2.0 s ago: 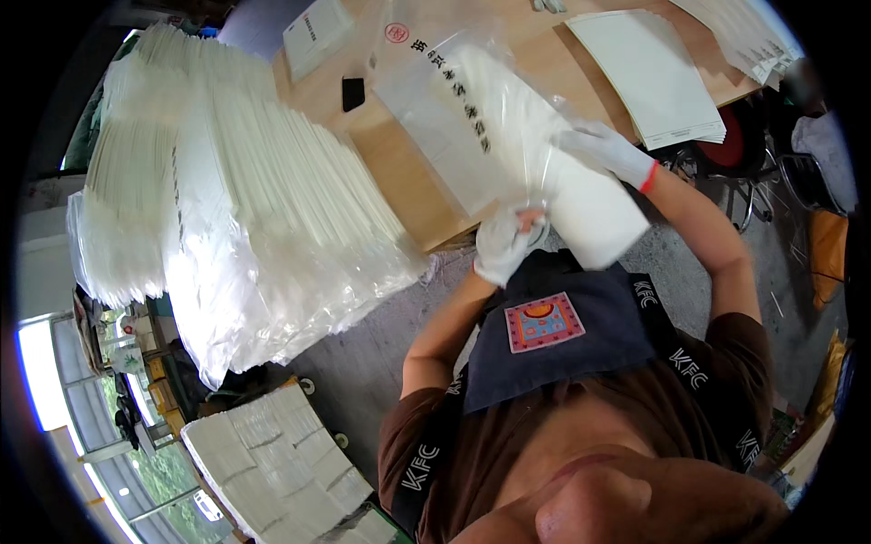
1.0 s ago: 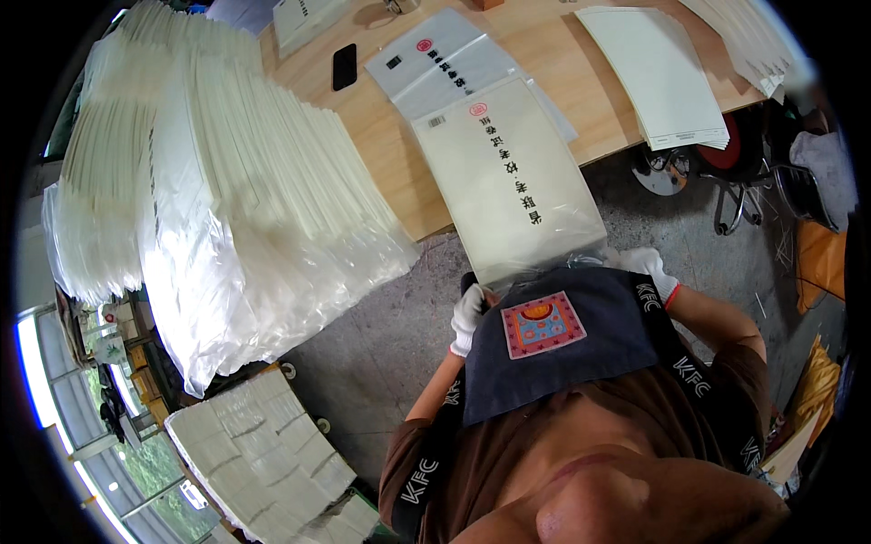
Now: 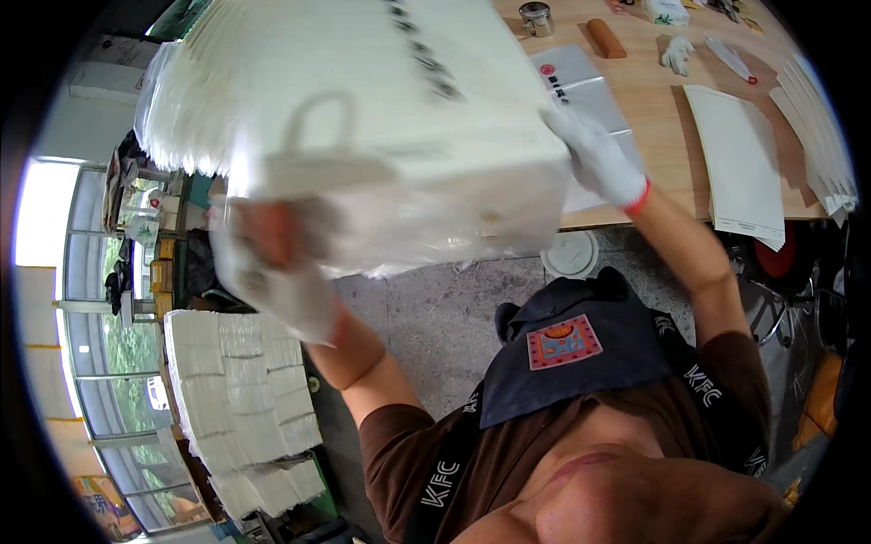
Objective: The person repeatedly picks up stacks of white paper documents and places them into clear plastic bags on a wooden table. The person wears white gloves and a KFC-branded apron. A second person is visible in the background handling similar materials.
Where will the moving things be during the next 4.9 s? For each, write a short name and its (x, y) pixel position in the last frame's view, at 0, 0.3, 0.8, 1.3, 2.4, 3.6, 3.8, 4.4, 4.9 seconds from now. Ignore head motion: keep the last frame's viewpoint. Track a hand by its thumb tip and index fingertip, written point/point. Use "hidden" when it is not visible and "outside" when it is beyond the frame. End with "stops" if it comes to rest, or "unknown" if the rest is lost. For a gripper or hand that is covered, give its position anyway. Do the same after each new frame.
clear printed plastic bag: (401, 95) (299, 114) (297, 94) stops
white paper sheaf: (401, 68) (300, 86) (301, 76) stops
clear printed plastic bag: (585, 102) (585, 102) (585, 102) (589, 131) (622, 141) (604, 163) (602, 140) (595, 137) (587, 167)
white paper sheaf: (735, 163) (735, 163) (735, 163) (735, 163) (742, 166) (668, 176) (626, 165) (605, 167) (586, 197)
left hand: (264, 207)/(266, 195) (224, 225)/(227, 227) (585, 190)/(580, 180) (573, 152)/(574, 152) (624, 167)/(625, 165) (574, 117)/(586, 107) (588, 136)/(587, 101) (655, 210)/(669, 203) (541, 247)/(535, 247)
right hand: (547, 127)/(529, 115) (370, 78)/(385, 115) (590, 253)/(583, 265) (585, 159)/(576, 168) (714, 232)/(722, 214) (687, 246)/(697, 234) (668, 221)/(676, 215) (624, 189)/(630, 168) (654, 248)/(658, 244)

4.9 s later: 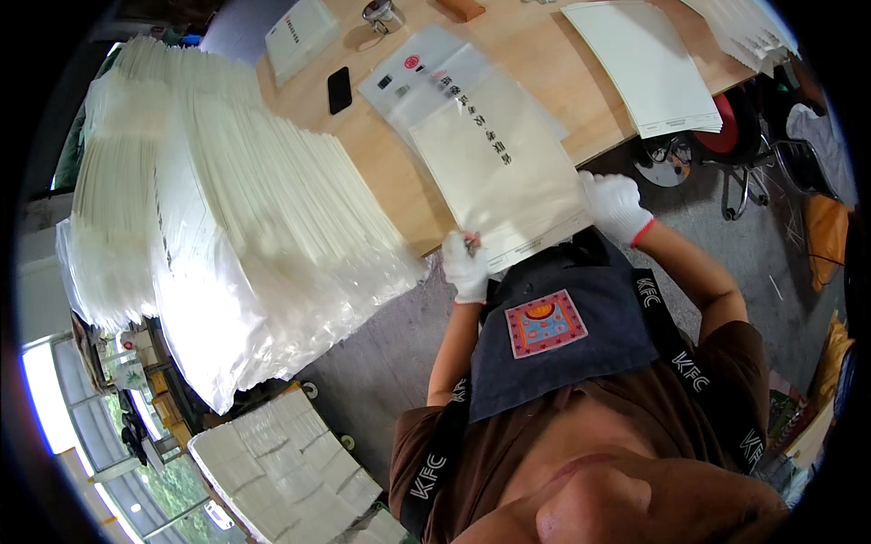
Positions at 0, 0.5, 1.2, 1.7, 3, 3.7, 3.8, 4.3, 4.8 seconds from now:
clear printed plastic bag: (487, 147) (504, 166) (242, 192) (166, 257) stops
white paper sheaf: (501, 174) (499, 150) (232, 159) (163, 233) stops
clear printed plastic bag: hidden (438, 123) (438, 123) (438, 123) (544, 136) (569, 119) (570, 127) (583, 138) (520, 141)
white paper sheaf: (642, 67) (642, 67) (642, 67) (642, 67) (642, 67) (653, 76) (644, 115) (615, 132) (524, 141)
left hand: (481, 242)/(475, 244) (485, 284)/(479, 281) (190, 354)/(183, 338) (343, 327)/(324, 340) (581, 186)/(584, 172) (594, 119)/(594, 117) (591, 127)/(589, 119) (605, 195)/(598, 142) (502, 137)/(488, 95)
right hand: (592, 191)/(595, 184) (607, 237)/(617, 238) (394, 102)/(376, 118) (432, 213)/(442, 236) (503, 154)/(492, 139) (636, 143)/(635, 132) (615, 174)/(614, 155) (610, 155)/(609, 148) (599, 170)/(605, 159)

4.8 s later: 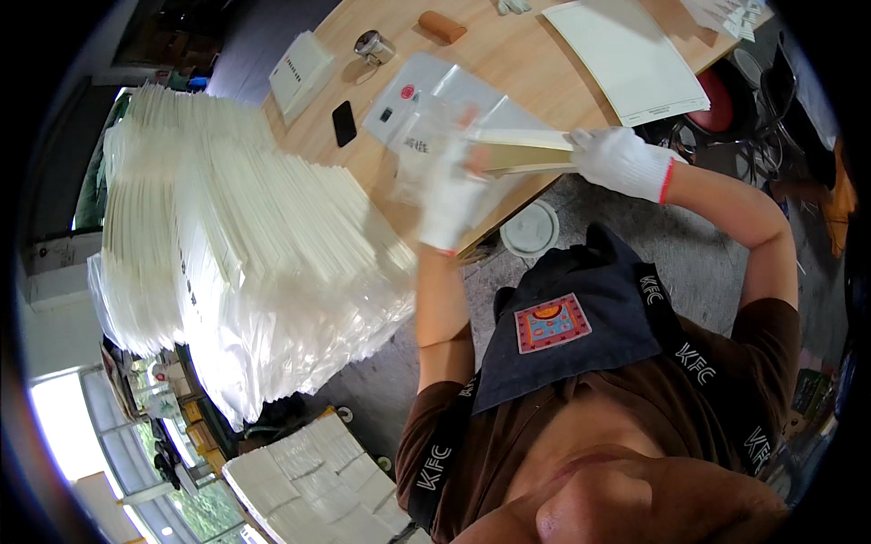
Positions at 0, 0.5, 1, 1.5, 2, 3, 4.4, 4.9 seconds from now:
clear printed plastic bag: (449, 156) (440, 155) (462, 152) (495, 194) (500, 174) (215, 277) (198, 283) (198, 283)
white paper sheaf: (510, 152) (499, 151) (510, 180) (498, 198) (496, 162) (206, 248) (193, 263) (193, 263)
clear printed plastic bag: hidden hidden hidden (409, 112) (409, 112) (409, 112) (490, 41) (645, 55)
left hand: (485, 151)/(468, 114) (553, 182)/(559, 168) (529, 208)/(528, 193) (493, 276)/(488, 273) (500, 283)/(497, 275) (200, 396)/(209, 404) (463, 150)/(456, 142) (503, 162)/(501, 164)
right hand: (588, 168)/(592, 157) (534, 168)/(527, 158) (563, 140)/(552, 121) (597, 200)/(599, 193) (612, 218)/(624, 218) (226, 238)/(263, 244) outside unknown

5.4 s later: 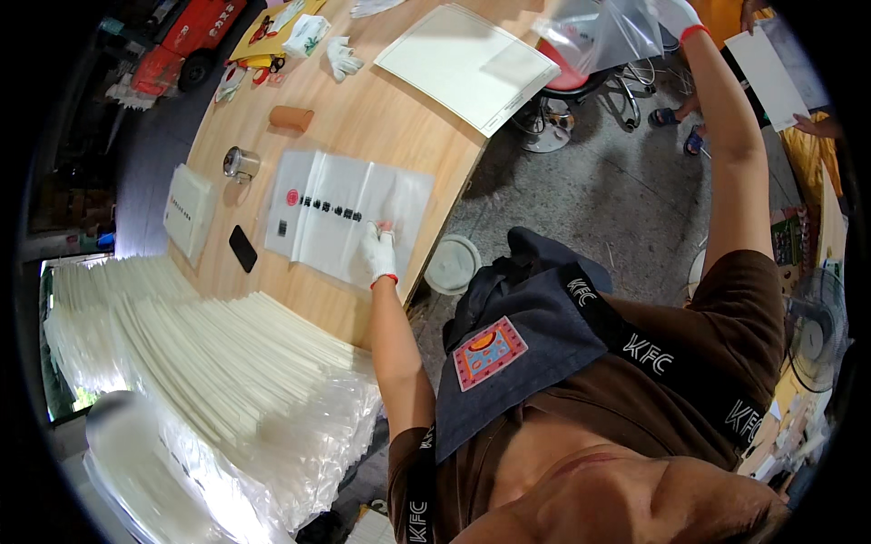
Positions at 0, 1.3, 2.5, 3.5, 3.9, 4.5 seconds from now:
clear printed plastic bag: (348, 218) (404, 192) (354, 224) (370, 231) (314, 245) (361, 211)
white paper sheaf: (465, 68) (465, 68) (470, 61) (465, 151) (389, 211) (401, 220)
left hand: (389, 222)/(389, 225) (341, 207)/(334, 203) (426, 206)/(424, 198) (452, 211)/(429, 179) (373, 252)/(345, 215) (430, 227)/(429, 213)
right hand: (653, 2)/(653, 3) (468, 142)/(478, 136) (497, 126)/(486, 114) (480, 176)/(480, 170) (458, 200)/(455, 190) (451, 235)/(437, 221)

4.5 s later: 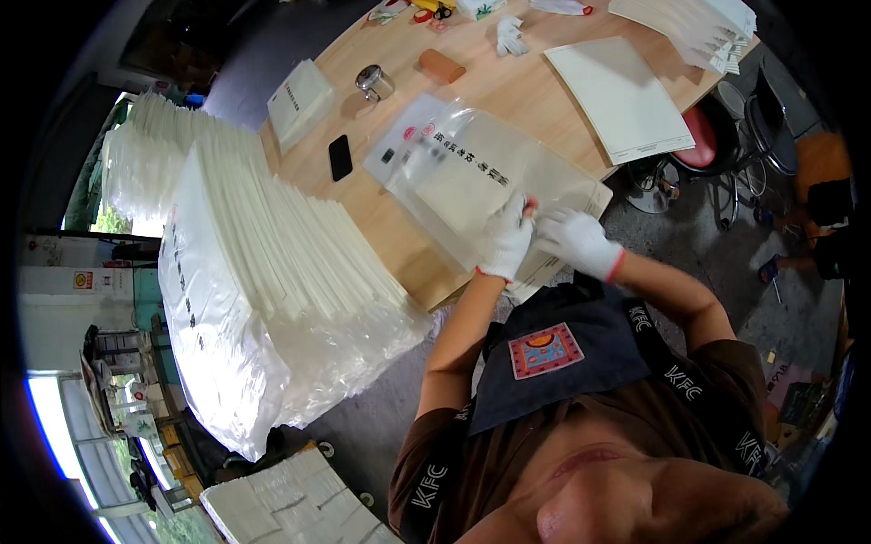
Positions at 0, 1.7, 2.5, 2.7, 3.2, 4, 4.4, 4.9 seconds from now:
clear printed plastic bag: (476, 177) (220, 290) (192, 321) stops
white paper sheaf: (510, 201) (200, 259) (185, 299) stops
clear printed plastic bag: (401, 136) (401, 136) (454, 180) (456, 174) (461, 181) (465, 181) (477, 188) (490, 201)
white paper sheaf: (619, 98) (619, 98) (619, 98) (619, 98) (619, 98) (618, 101) (605, 149) (584, 176)
left hand: (537, 219)/(542, 207) (166, 443)/(176, 412) (500, 214)/(492, 216) (493, 204)/(490, 209) (439, 171)/(437, 163) (513, 199)/(516, 194) (565, 170)/(573, 169) (581, 237)/(576, 197)
right hand: (547, 237)/(542, 218) (320, 199)/(330, 211) (550, 222)/(544, 234) (549, 221)/(544, 235) (521, 193)/(525, 190) (622, 161)/(615, 148) (598, 200)/(599, 188) (588, 189)/(587, 185)

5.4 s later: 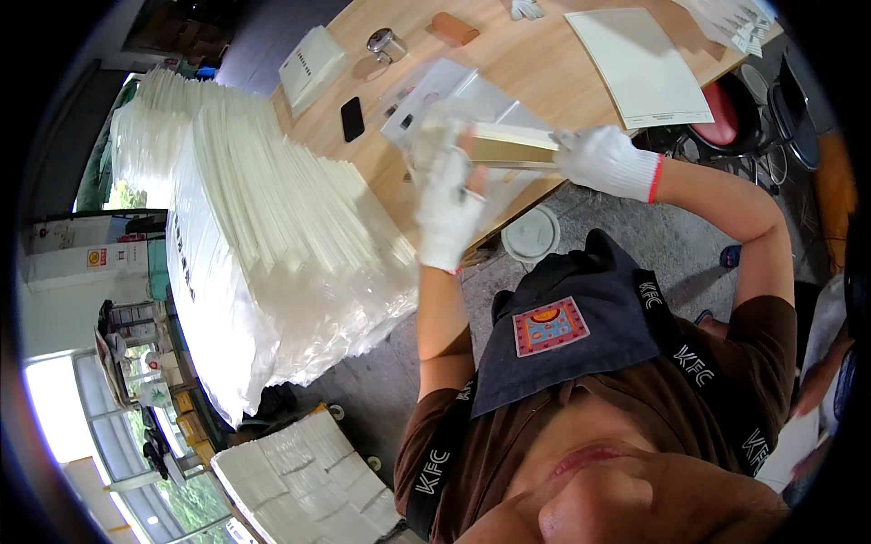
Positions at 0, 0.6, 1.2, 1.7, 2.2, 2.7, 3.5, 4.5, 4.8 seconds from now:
clear printed plastic bag: (442, 150) (467, 146) (490, 175) (509, 185) (415, 176) (181, 322) (192, 279) stops
white paper sheaf: (506, 147) (504, 159) (507, 205) (502, 173) (402, 158) (162, 308) (190, 250) stops
clear printed plastic bag: hidden hidden hidden (426, 98) (426, 98) (426, 98) (471, 137) (492, 140) (469, 141)
left hand: (482, 170)/(468, 126) (570, 174)/(581, 157) (486, 265)/(482, 265) (500, 300)/(496, 292) (454, 256)/(440, 266) (203, 381)/(201, 380) (508, 169)/(505, 171) (567, 191)/(568, 182) (539, 148)/(538, 144)
right hand: (578, 166)/(579, 154) (511, 169)/(509, 150) (592, 206)/(594, 196) (625, 246)/(632, 245) (527, 178)/(509, 174) (214, 246)/(242, 194) (561, 190)/(559, 202) (550, 190)/(540, 179) (659, 124)/(647, 96)

